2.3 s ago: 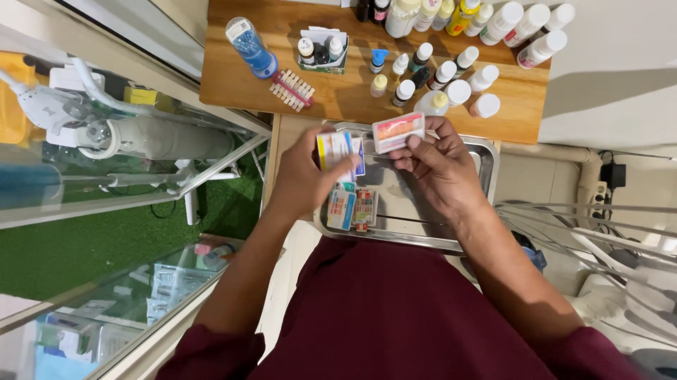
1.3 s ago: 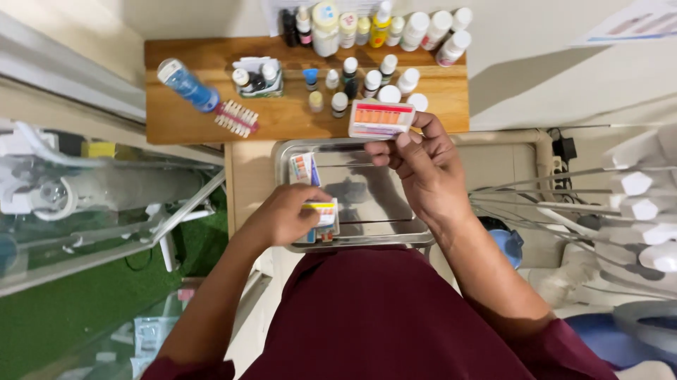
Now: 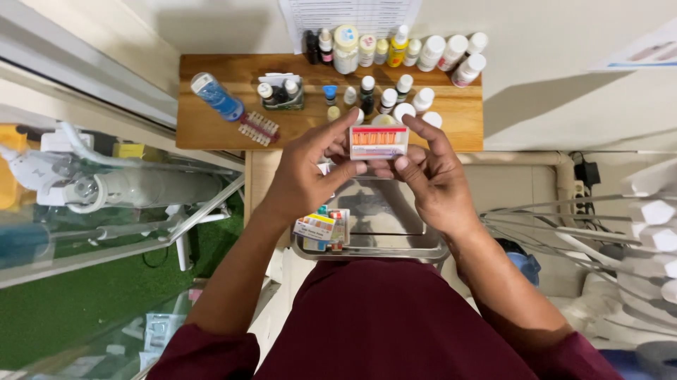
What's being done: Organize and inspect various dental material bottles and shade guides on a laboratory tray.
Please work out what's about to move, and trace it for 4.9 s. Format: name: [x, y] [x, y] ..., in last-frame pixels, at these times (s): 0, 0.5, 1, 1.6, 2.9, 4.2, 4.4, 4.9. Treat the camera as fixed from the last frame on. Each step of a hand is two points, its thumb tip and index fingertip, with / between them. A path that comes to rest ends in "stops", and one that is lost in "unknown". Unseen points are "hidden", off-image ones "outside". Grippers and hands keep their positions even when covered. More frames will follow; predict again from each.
clear box with red and orange label: [379, 142] [236, 145] [230, 141] [228, 138] [246, 135] stops
tooth shade guide in pink holder: [258, 128] [258, 128] [266, 125] [270, 121] [283, 123] stops
small pinkish jar with white lid: [432, 120] [432, 120] [432, 120] [432, 120] [432, 120] [432, 120] [438, 128] [463, 95]
small white plastic bottle: [422, 100] [422, 100] [422, 100] [422, 100] [422, 100] [422, 100] [434, 109] [462, 76]
left hand: [361, 168]/[355, 111] [229, 166]/[216, 135] [218, 160]/[207, 127] [214, 155]/[208, 122] [365, 115]/[362, 93] [448, 84]/[454, 61] [444, 107]/[456, 93] [466, 65]/[467, 66]
right hand: [400, 159]/[406, 119] [283, 164]/[283, 146] [270, 142]/[263, 129] [271, 134]/[267, 123] [490, 103]/[497, 101] [470, 121]/[484, 105] [451, 132]/[468, 109] [470, 102]/[486, 81]

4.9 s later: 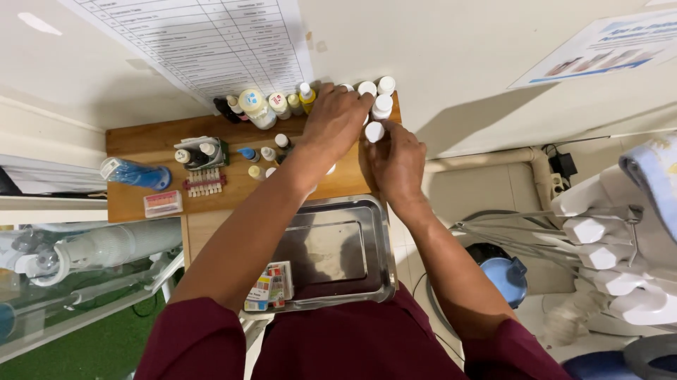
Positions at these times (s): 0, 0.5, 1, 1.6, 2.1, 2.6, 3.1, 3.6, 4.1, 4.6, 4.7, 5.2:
small jar with wide white lid: [331, 169] [331, 169] [331, 169] [351, 147] [353, 140] stops
dark bottle with white cap and pale label: [321, 133] [321, 133] [321, 133] [347, 119] [352, 118] [349, 118] stops
dark bottle with white cap and red label: [310, 149] [310, 149] [310, 149] hidden hidden hidden hidden [307, 155] [319, 127] [335, 114] stops
translucent squeeze bottle with yellow cap: [307, 181] [307, 181] [307, 181] [307, 181] [307, 181] [307, 181] [307, 181] [307, 181] [303, 181] [336, 172] [339, 171] [384, 165]
left hand: [360, 110]/[363, 109] [335, 115]/[340, 101] [314, 145]/[315, 124] [335, 115]/[342, 112] [342, 111]/[354, 106] [341, 112]/[354, 105] [327, 118]/[338, 99] [298, 159]/[312, 143] [309, 120]/[315, 118] [327, 106]/[332, 97] [321, 106]/[329, 95] [294, 167]/[283, 154]
right hand: [372, 145]/[381, 124] [370, 142]/[389, 122] [365, 161]/[381, 136] [345, 166]/[351, 153] [346, 155]/[351, 144] [347, 152]/[351, 143] [350, 153]/[367, 135] [306, 202]/[318, 170] [297, 200]/[306, 176] [330, 191]/[345, 165] [332, 190]/[348, 165] [370, 179]/[389, 161]

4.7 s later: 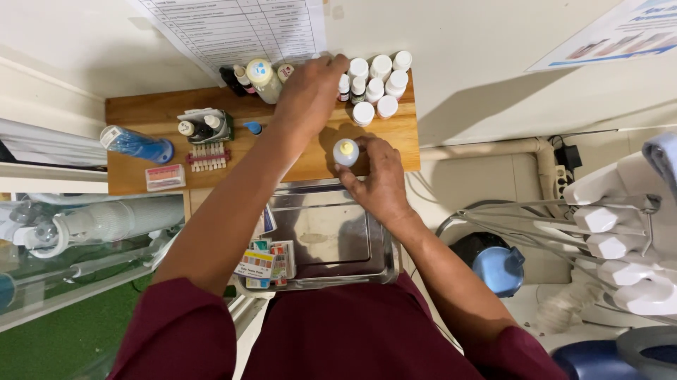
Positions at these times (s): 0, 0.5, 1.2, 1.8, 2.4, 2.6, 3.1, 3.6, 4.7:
translucent squeeze bottle with yellow cap: [346, 152] [389, 147] stops
small black-capped dark bottle: hidden [294, 133] [325, 117] [352, 104] stops
short dark bottle with white cap: hidden hidden [283, 154] [283, 154] [283, 154] [284, 158] [325, 139] [339, 104] [339, 105]
left hand: [332, 82]/[340, 70] [302, 144]/[291, 130] [347, 109]/[350, 99] [337, 113]/[341, 95] [289, 178]/[267, 153] [295, 171]/[275, 152] [328, 150]/[315, 139] [344, 115]/[331, 106] [281, 86]/[262, 78]
right hand: [340, 169]/[358, 143] [380, 159]/[400, 141] [385, 158]/[405, 140] stops

